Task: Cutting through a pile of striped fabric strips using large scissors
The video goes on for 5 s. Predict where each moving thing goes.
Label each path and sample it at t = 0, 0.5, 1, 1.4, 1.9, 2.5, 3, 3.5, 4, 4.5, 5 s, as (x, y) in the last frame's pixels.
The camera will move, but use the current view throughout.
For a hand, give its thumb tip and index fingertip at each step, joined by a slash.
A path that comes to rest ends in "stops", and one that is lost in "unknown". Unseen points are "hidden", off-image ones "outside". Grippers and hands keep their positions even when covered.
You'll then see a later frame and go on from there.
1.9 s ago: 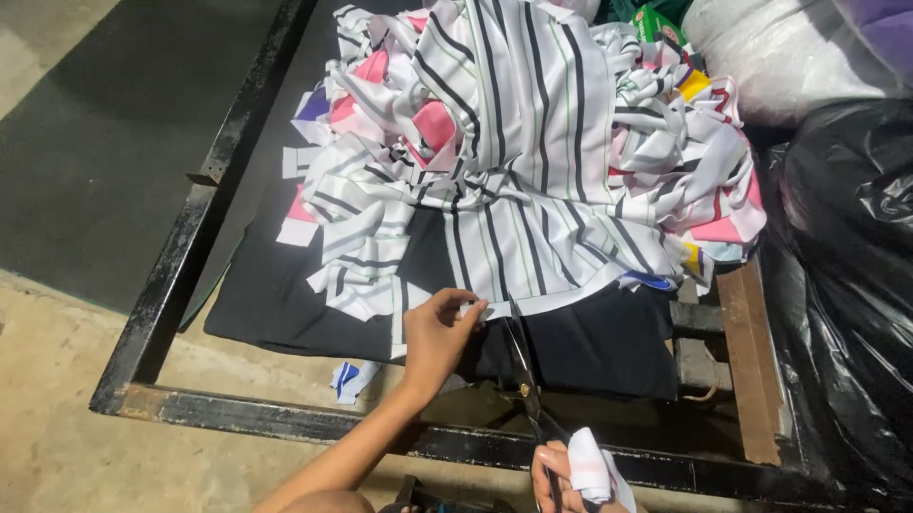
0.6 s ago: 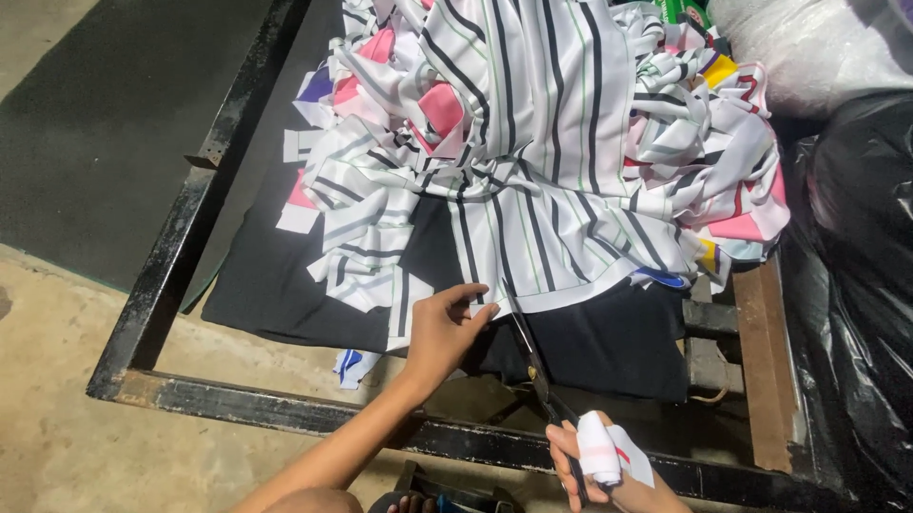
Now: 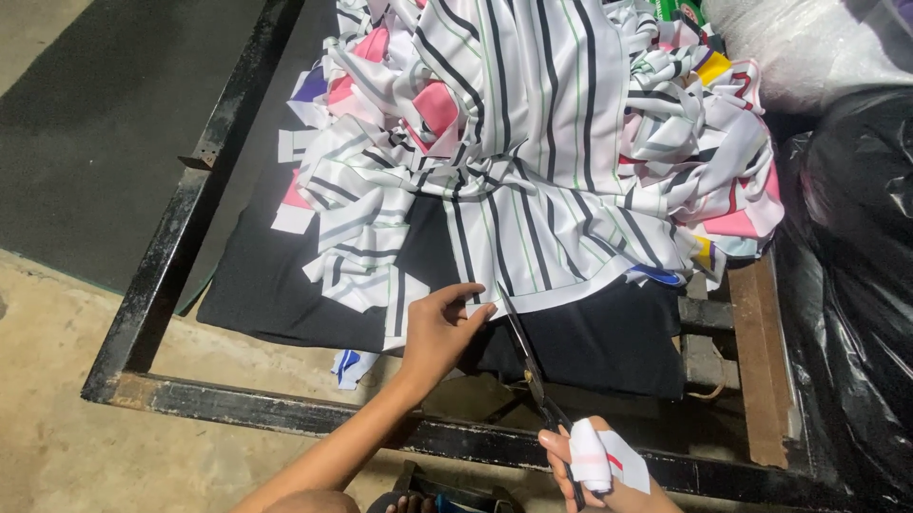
large black scissors with cloth-wrapped handle: (531, 376) (529, 372) (528, 370) (526, 370) (525, 365) (526, 364) (524, 359) (522, 358) (520, 354) (517, 346) (514, 340)
right hand: (532, 432)/(558, 475) (555, 429)/(561, 468) (536, 421)/(549, 459) (530, 421)/(557, 476) (537, 412)/(550, 460) (538, 405)/(553, 462) (536, 404)/(551, 457) (534, 401)/(551, 460) (525, 399)/(546, 455) (523, 392)/(539, 447) (522, 384)/(538, 433)

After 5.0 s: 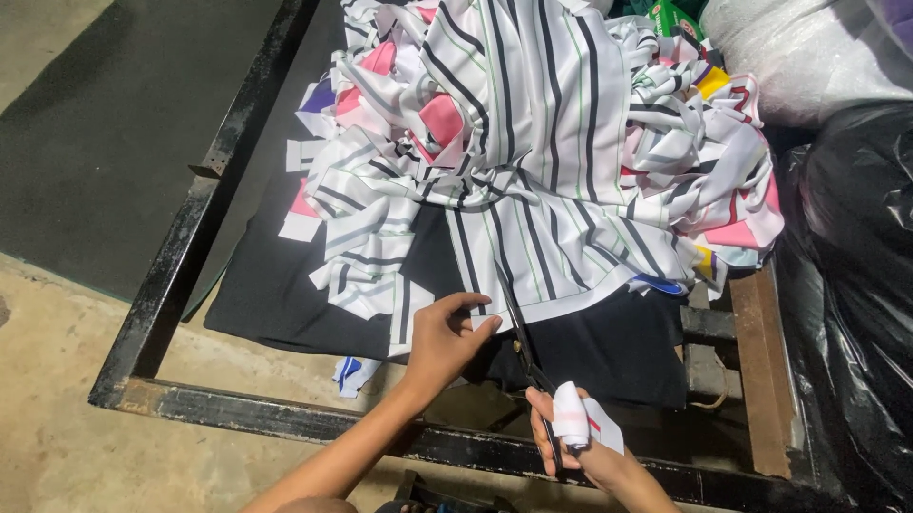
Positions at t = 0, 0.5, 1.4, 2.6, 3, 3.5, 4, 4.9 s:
large black scissors with cloth-wrapped handle: (519, 346) (518, 339) (523, 335) (519, 331) (520, 328) (520, 329) (519, 323) (516, 314)
left hand: (498, 319)/(492, 307) (499, 319)/(494, 308) (492, 290)/(484, 276) (492, 299)/(493, 299) (491, 300)/(492, 301) stops
right hand: (527, 390)/(543, 440) (523, 384)/(536, 430) (533, 381)/(547, 425) (531, 373)/(542, 423) (536, 378)/(546, 418) (533, 371)/(547, 420) (529, 366)/(544, 414) (526, 354)/(544, 402)

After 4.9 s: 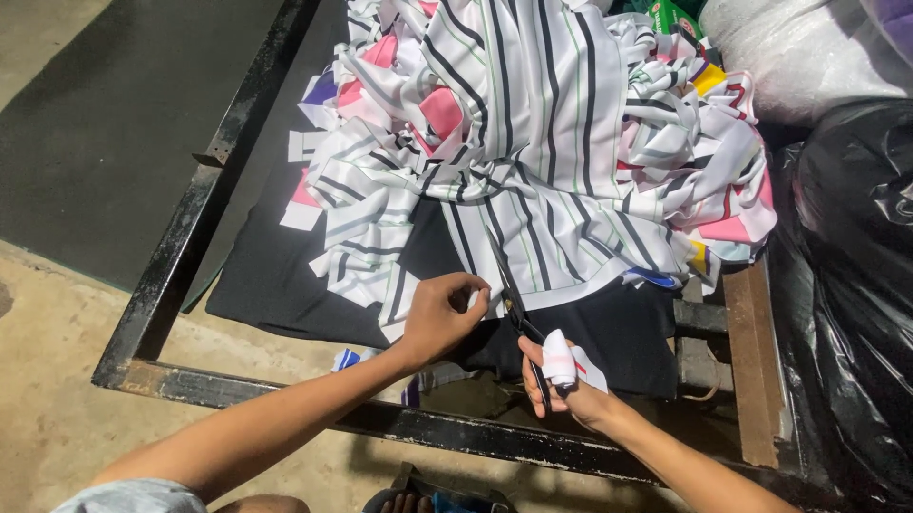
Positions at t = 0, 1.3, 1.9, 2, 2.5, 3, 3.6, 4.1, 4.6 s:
large black scissors with cloth-wrapped handle: (511, 304) (513, 301) (512, 292) (511, 290) (510, 287) (506, 282) (506, 276) (503, 267) (559, 309)
left hand: (488, 293)/(488, 297) (487, 295)/(488, 297) (488, 296)/(487, 295) (488, 296)/(489, 295) (490, 298)/(488, 298) (490, 301)/(487, 299) (493, 303)/(489, 303) (490, 307)/(488, 305) (472, 271)/(463, 238)
right hand: (520, 343)/(536, 390) (525, 341)/(542, 384) (547, 337)/(535, 361) (543, 340)/(533, 363) (539, 342)/(531, 364) (518, 318)/(525, 360) (513, 309)/(526, 349) (508, 300)/(522, 337) (600, 346)/(616, 385)

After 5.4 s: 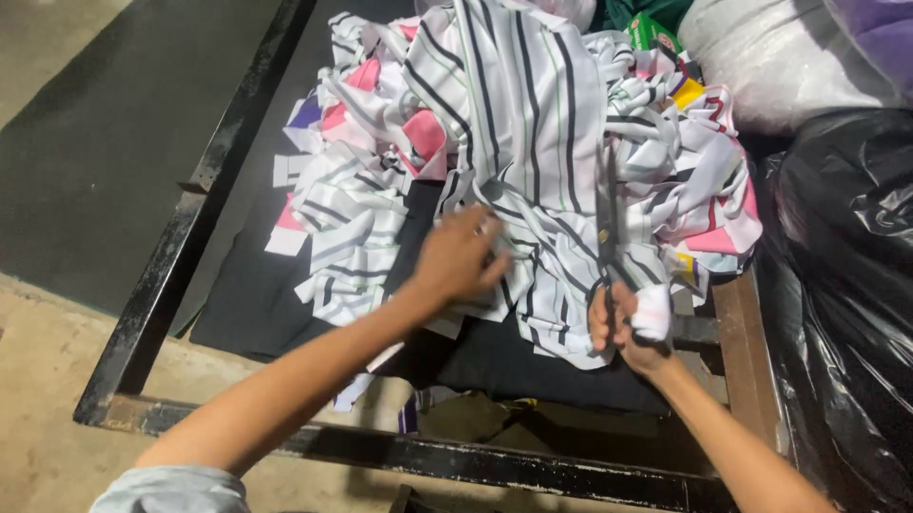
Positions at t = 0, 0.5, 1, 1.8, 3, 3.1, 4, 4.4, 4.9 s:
large black scissors with cloth-wrapped handle: (605, 238) (642, 231) (563, 251) (556, 219) (609, 223) (613, 220) (566, 291) (576, 252) (561, 354)
left hand: (509, 255)/(501, 228) (516, 192)/(497, 164) (550, 216)/(507, 171) (520, 345)/(509, 289) (504, 206)/(458, 179) (504, 206)/(463, 177) (506, 315)/(508, 249) (505, 307)/(520, 228) (482, 309)/(479, 232)
right hand: (616, 285)/(597, 320) (653, 284)/(643, 300) (612, 326)/(563, 324) (536, 262)/(541, 281) (570, 266)/(558, 287) (572, 269)/(562, 284) (579, 345)/(572, 368) (578, 283)/(576, 322) (598, 413)/(604, 441)

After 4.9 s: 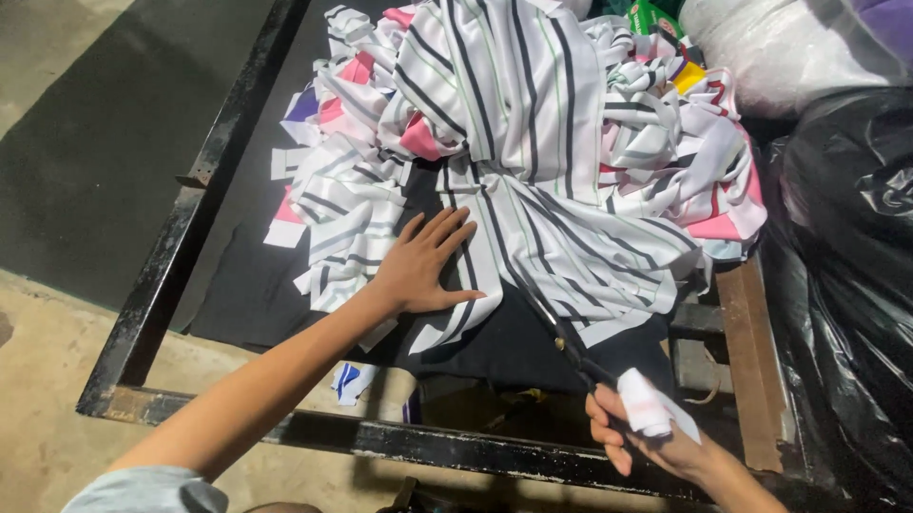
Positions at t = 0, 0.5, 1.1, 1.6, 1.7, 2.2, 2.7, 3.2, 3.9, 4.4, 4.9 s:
large black scissors with cloth-wrapped handle: (561, 341) (543, 354) (524, 341) (516, 335) (517, 336) (515, 331) (517, 331) (516, 329) (512, 325) stops
right hand: (598, 399)/(606, 427) (571, 410)/(579, 442) (527, 389)/(547, 429) (514, 388)/(541, 430) (512, 388)/(539, 430) (514, 378)/(535, 422) (513, 381)/(538, 427) (518, 378)/(537, 417) (520, 371)/(534, 415) (519, 373)/(535, 415) (510, 369)/(527, 413)

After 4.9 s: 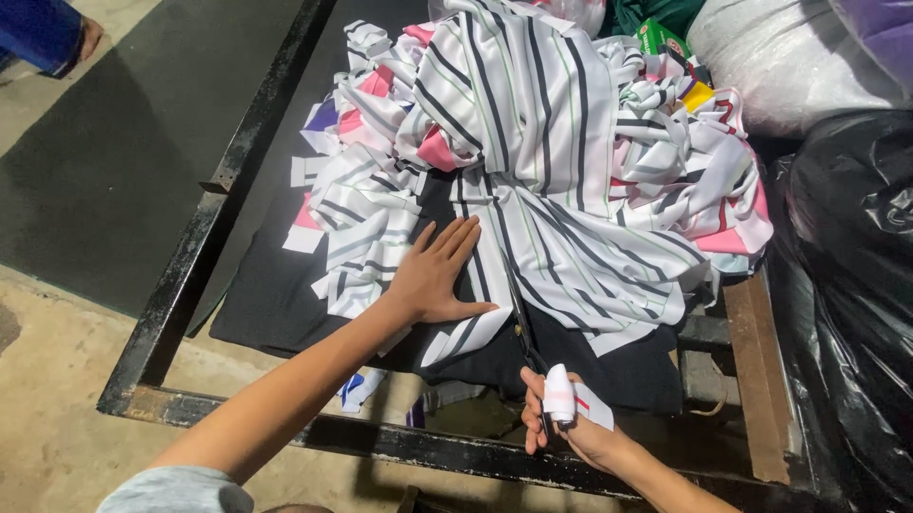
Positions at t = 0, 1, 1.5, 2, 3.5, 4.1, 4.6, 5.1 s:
large black scissors with cloth-wrapped handle: (521, 329) (517, 317) (515, 308) (514, 300) (511, 288) (508, 279) (506, 271) (504, 268)
right hand: (524, 375)/(540, 418) (512, 356)/(537, 406) (511, 348)/(538, 396) (516, 345)/(532, 391) (513, 334)/(528, 378) (507, 317)/(521, 362) (494, 311)/(511, 352) (489, 304)/(506, 345)

